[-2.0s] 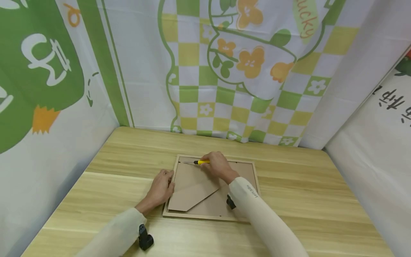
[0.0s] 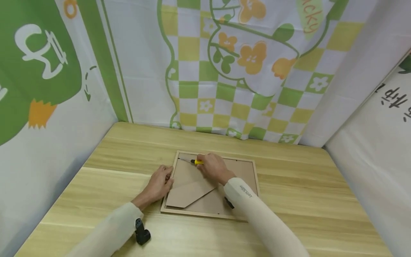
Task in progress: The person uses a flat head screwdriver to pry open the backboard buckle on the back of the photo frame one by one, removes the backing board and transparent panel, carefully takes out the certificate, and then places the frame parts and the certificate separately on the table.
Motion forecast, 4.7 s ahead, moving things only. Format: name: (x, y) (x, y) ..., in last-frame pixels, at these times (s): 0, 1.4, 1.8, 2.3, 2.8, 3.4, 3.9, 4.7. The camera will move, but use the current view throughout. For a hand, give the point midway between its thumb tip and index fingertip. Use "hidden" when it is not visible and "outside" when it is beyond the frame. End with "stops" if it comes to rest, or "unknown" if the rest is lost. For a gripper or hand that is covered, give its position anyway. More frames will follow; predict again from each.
yellow-handled screwdriver: (196, 162) (195, 162) (198, 161) (195, 156) (188, 148) (195, 155) (208, 160) (221, 163)
left hand: (168, 171) (167, 171) (168, 171) (168, 171) (168, 171) (167, 172) (169, 169) (170, 162)
right hand: (192, 165) (189, 164) (194, 161) (191, 154) (179, 149) (188, 154) (203, 159) (216, 162)

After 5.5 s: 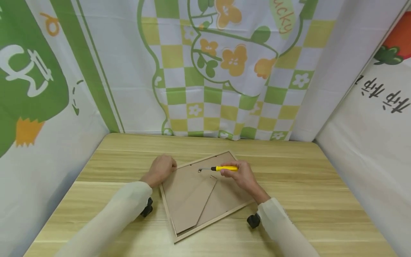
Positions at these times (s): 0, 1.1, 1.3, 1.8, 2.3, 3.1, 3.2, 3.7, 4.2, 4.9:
yellow-handled screwdriver: (219, 168) (218, 170) (217, 170) (213, 171) (206, 177) (197, 180) (197, 181) (184, 176) (170, 176) (200, 171)
left hand: (169, 169) (171, 175) (170, 178) (172, 186) (173, 188) (172, 190) (171, 190) (170, 190) (169, 190) (173, 187)
right hand: (215, 168) (214, 170) (212, 170) (210, 170) (202, 175) (194, 180) (194, 180) (176, 176) (171, 179) (195, 170)

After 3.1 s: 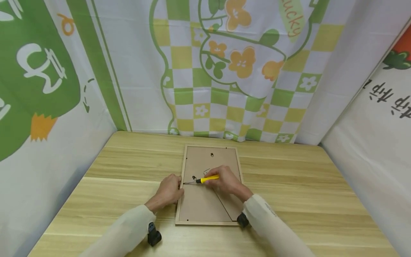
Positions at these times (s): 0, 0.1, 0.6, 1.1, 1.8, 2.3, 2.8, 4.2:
yellow-handled screwdriver: (203, 180) (203, 180) (190, 175) (177, 174) (206, 171) (208, 160) (205, 158) (185, 148)
right hand: (199, 179) (199, 179) (182, 175) (177, 178) (201, 169) (204, 160) (201, 157) (178, 150)

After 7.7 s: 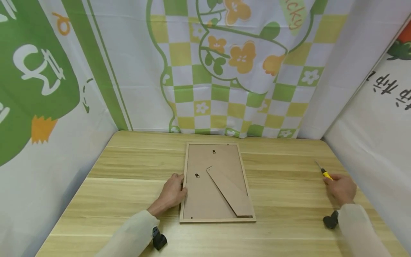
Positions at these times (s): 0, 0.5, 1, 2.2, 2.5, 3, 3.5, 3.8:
wooden photo frame: (215, 180) (215, 180) (215, 180) (215, 180) (215, 181) (216, 194) (218, 196) (219, 200)
left hand: (182, 181) (182, 180) (181, 181) (181, 182) (176, 174) (171, 164) (172, 176) (173, 174)
right hand: (319, 176) (318, 176) (318, 172) (241, 186) (241, 186) (242, 185) (241, 181) (240, 181)

